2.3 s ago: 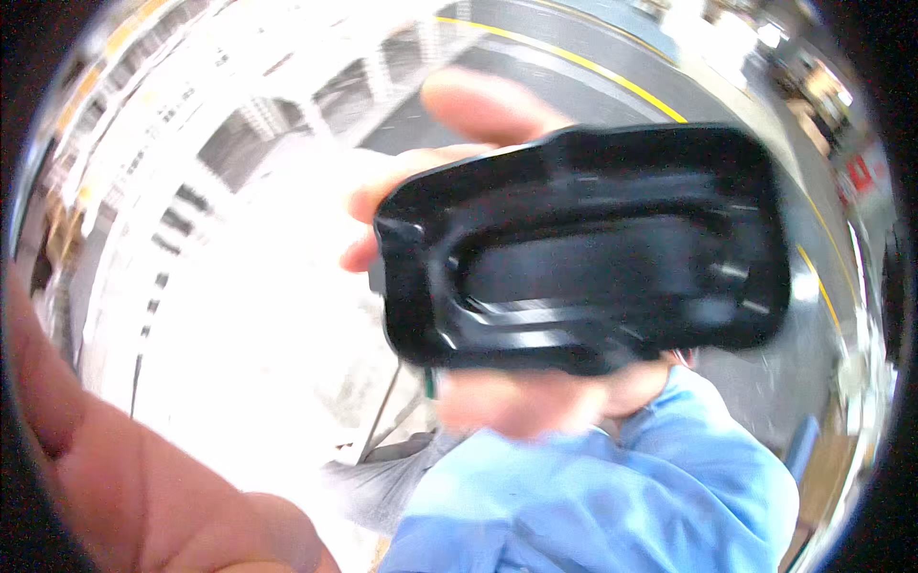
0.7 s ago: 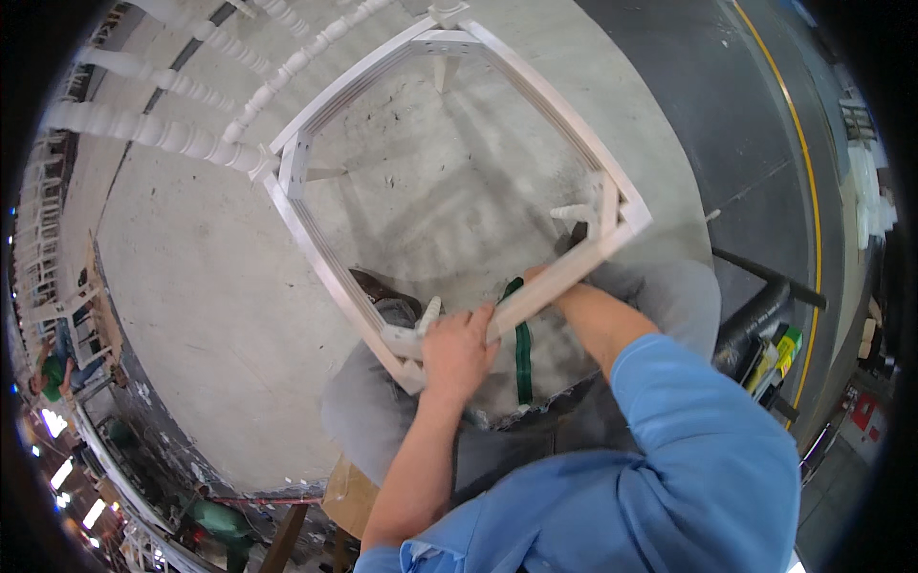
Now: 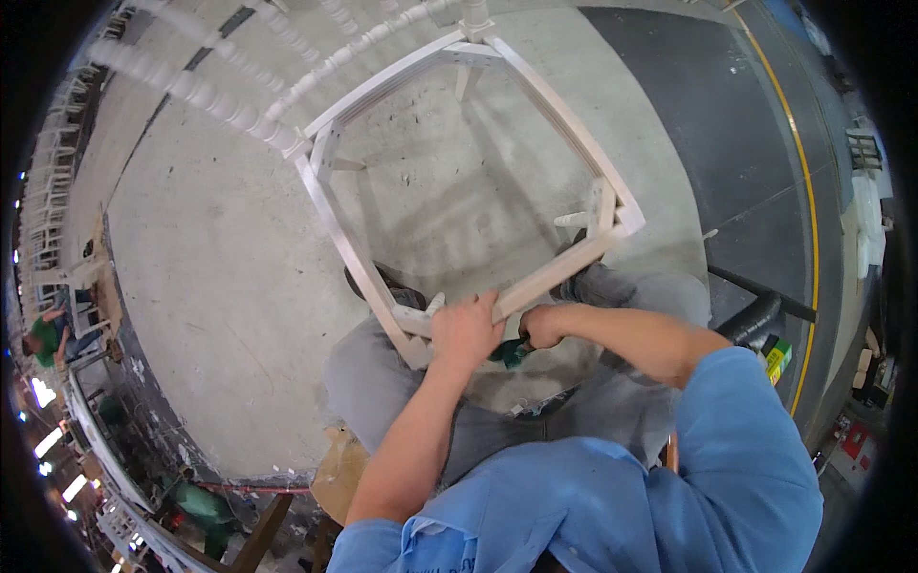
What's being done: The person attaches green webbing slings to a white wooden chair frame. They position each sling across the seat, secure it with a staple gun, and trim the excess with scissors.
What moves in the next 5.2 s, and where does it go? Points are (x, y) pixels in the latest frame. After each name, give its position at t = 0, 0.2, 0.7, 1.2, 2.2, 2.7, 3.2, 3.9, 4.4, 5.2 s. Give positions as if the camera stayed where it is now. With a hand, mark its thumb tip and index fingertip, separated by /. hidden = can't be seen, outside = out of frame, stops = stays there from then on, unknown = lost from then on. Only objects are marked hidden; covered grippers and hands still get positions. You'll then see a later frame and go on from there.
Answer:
white wooden chair frame: (409, 150) (413, 135) (413, 119) (407, 108) stops
green webbing strap: (512, 351) (537, 331) (622, 375) (618, 382) (484, 365) (489, 345) (489, 338) (453, 282) (435, 238) (438, 237)
left hand: (503, 319)/(493, 291) (505, 310)/(492, 280) (490, 319)/(494, 275) (509, 448)/(502, 428) (403, 359)/(404, 341) (440, 322)/(439, 309) (433, 289)/(450, 300) (386, 222)/(376, 214) (360, 175)/(330, 160) (363, 166)/(337, 151)
right hand: (532, 342)/(531, 337) (554, 350)/(557, 344) (639, 365)/(623, 361) (683, 269)/(648, 263) (528, 389)/(523, 363) (488, 347)/(482, 340) (476, 299)/(466, 287) (399, 200)/(391, 191) (356, 136)/(356, 136) (397, 115)/(399, 101)

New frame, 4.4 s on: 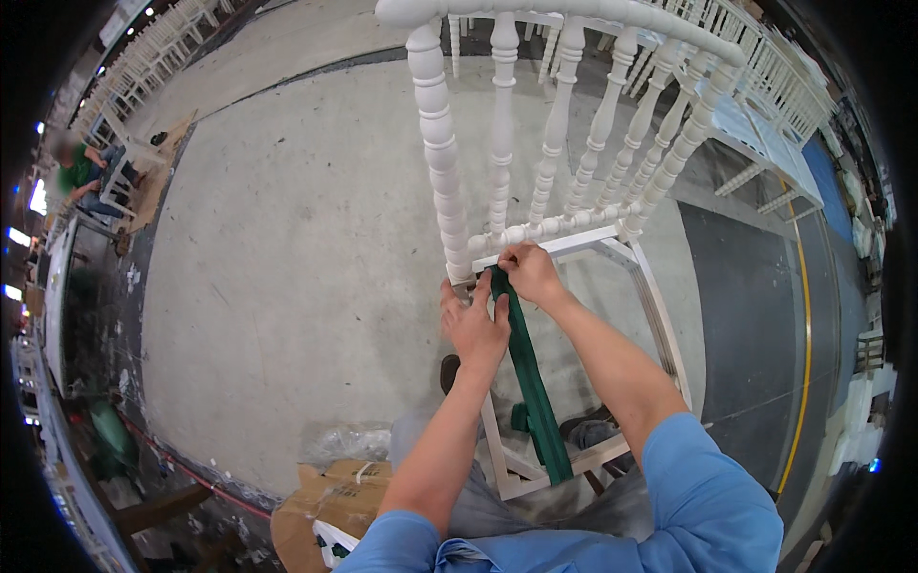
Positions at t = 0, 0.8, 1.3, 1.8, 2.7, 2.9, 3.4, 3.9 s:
green webbing strap: (528, 375) (530, 375) (498, 367) (513, 374) (531, 379) stops
yellow pneumatic staple gun: (714, 545) (714, 545) (714, 545) (722, 536) (542, 293) (536, 289) (531, 291) (525, 293)
left hand: (498, 298)/(482, 272) (499, 290)/(486, 265) (487, 276)/(475, 250) (490, 285)/(478, 259) (502, 296)/(490, 269) (502, 297)/(491, 269) (501, 298)/(491, 270) (497, 300)/(489, 277)
right hand: (504, 261)/(502, 260) (551, 270)/(553, 257) (729, 540)/(724, 547) (709, 537)/(721, 528) (517, 274)/(525, 283) (513, 271)/(522, 279) (507, 276)/(519, 284) (501, 278)/(514, 289)

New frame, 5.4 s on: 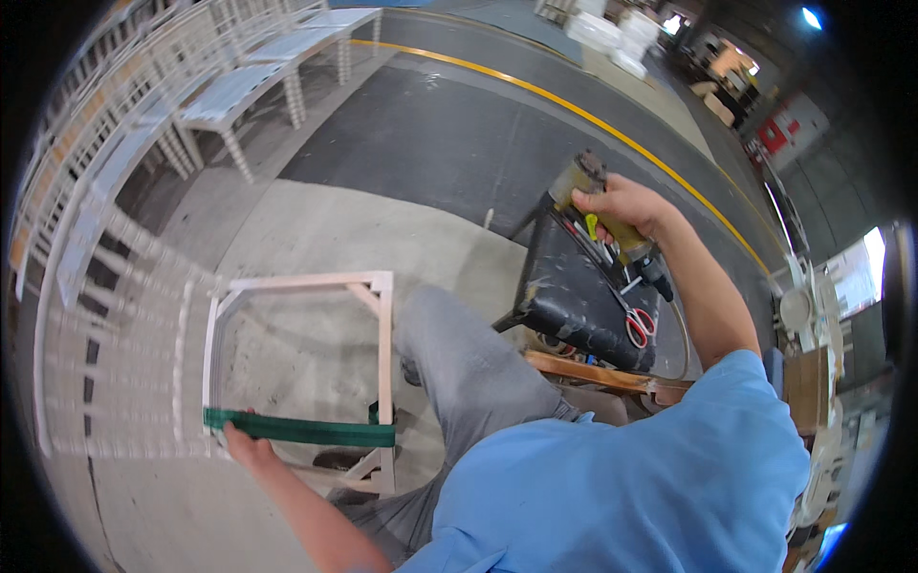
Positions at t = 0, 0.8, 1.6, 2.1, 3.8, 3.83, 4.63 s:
green webbing strap: (301, 430) (311, 449) (301, 434) (311, 428) (301, 423) (298, 421) (311, 453)
yellow pneumatic staple gun: (605, 215) (574, 271) (583, 271) stops
left hand: (227, 417)/(236, 411) (385, 447)/(408, 439) (355, 433)/(374, 417) (423, 425)/(444, 419) (354, 460)/(326, 452) (339, 468)/(317, 462) (368, 435)/(374, 437)
right hand: (565, 196)/(570, 204) (558, 263)/(575, 266) (572, 262)/(582, 239) (388, 438)/(395, 435) (345, 419)/(343, 434) (344, 420)/(343, 435) (339, 429)/(345, 437)

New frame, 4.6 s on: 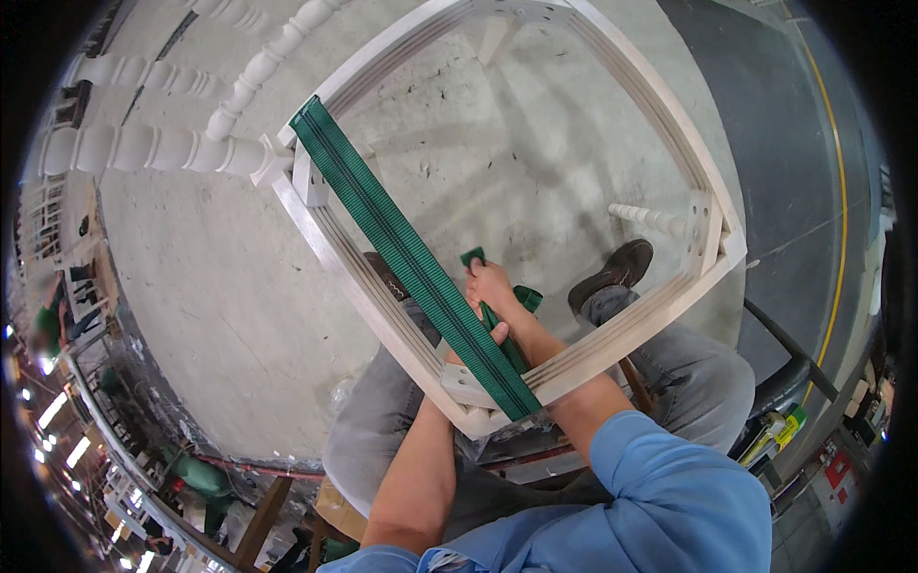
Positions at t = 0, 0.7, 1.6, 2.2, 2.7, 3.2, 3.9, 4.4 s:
green webbing strap: (409, 258) (409, 248) (445, 206) (466, 189) (465, 193) (459, 191) (557, 361) (436, 259)
yellow pneumatic staple gun: (759, 447) (759, 447) (790, 495) (601, 473) (577, 493) outside outside outside
left hand: (499, 321)/(496, 319) (495, 295)/(497, 297) (512, 283)/(515, 279) (532, 292)/(534, 271) (521, 266)/(512, 279) (533, 292)/(526, 280) (559, 340)/(560, 327) (475, 331)/(497, 324)
right hand: (463, 258)/(460, 272) (606, 406)/(602, 388) (785, 467)/(800, 437) (579, 426)/(596, 390) (563, 433)/(580, 394) (637, 495)/(650, 466) outside/(743, 538) (669, 517)/(672, 477)

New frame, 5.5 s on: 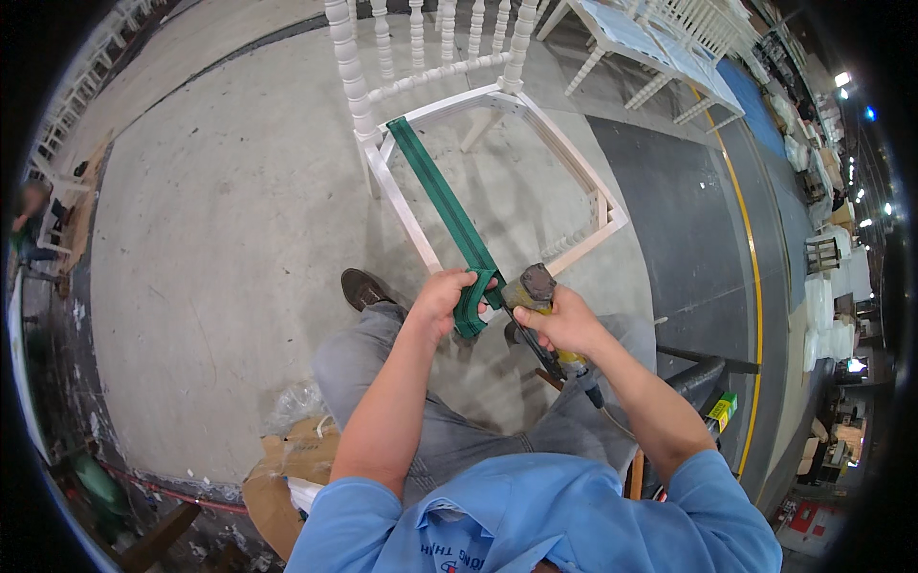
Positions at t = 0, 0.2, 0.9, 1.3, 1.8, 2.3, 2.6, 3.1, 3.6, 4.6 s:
green webbing strap: (448, 208) (448, 206) (405, 210) (389, 214) (371, 225) (401, 226) (411, 224) (409, 223) (366, 274) (366, 274)
green webbing strap: hidden hidden hidden hidden hidden hidden hidden hidden (554, 378) (506, 349)
yellow pneumatic staple gun: (542, 315) (541, 320) (733, 433) (688, 430) stops
red-handled scissors: (664, 492) (664, 492) (664, 492) (664, 492) (668, 494) (639, 378) (507, 331) (485, 338) (715, 391) (700, 480)
left hand: (474, 274)/(486, 277) (474, 273)/(486, 275) (472, 286)/(489, 300) (459, 277)/(473, 285) (436, 325)/(439, 336) (419, 309)/(428, 316) (422, 309)/(432, 315) (426, 316)/(436, 317) (547, 366)/(553, 350) (512, 359)/(505, 354)
right hand: (515, 313)/(524, 305) (511, 316)/(521, 306) (733, 400)/(719, 406) (677, 415)/(672, 427) (661, 489)/(671, 486) (617, 388)/(626, 352) (506, 346)/(501, 312) (481, 345)/(477, 317) (673, 382)/(689, 372) (688, 376)/(695, 363)

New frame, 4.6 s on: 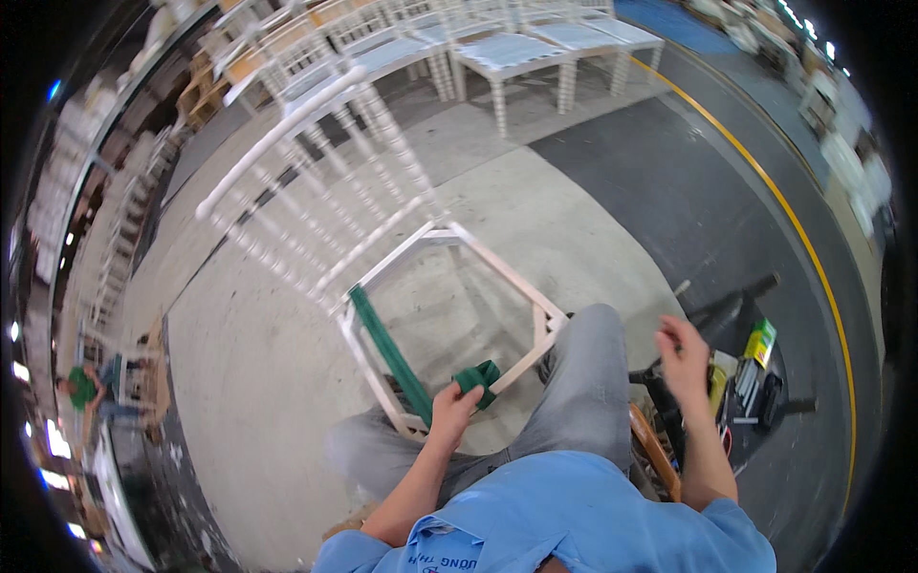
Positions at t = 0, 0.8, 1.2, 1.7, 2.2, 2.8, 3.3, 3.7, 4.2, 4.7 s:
green webbing strap: (476, 380) (439, 383) (467, 390) (490, 375) (489, 368) (480, 318) (480, 312) (480, 313) (468, 322) (464, 317)
left hand: (481, 386)/(481, 385) (413, 359)/(421, 357) (449, 377)/(460, 372) (472, 357)/(476, 351) (473, 346)/(470, 340) (436, 262)/(436, 265) (426, 246)/(423, 248) (429, 259)/(422, 246) (422, 268)/(418, 247) (419, 270)/(416, 242)
right hand: (660, 335)/(664, 319) (508, 308)/(520, 282) (515, 318)/(532, 301) (489, 351)/(489, 347) (491, 341)/(487, 332) (462, 297)/(460, 270) (442, 260)/(437, 240) (437, 259)/(433, 241) (609, 298)/(612, 291) (703, 390)/(719, 395)

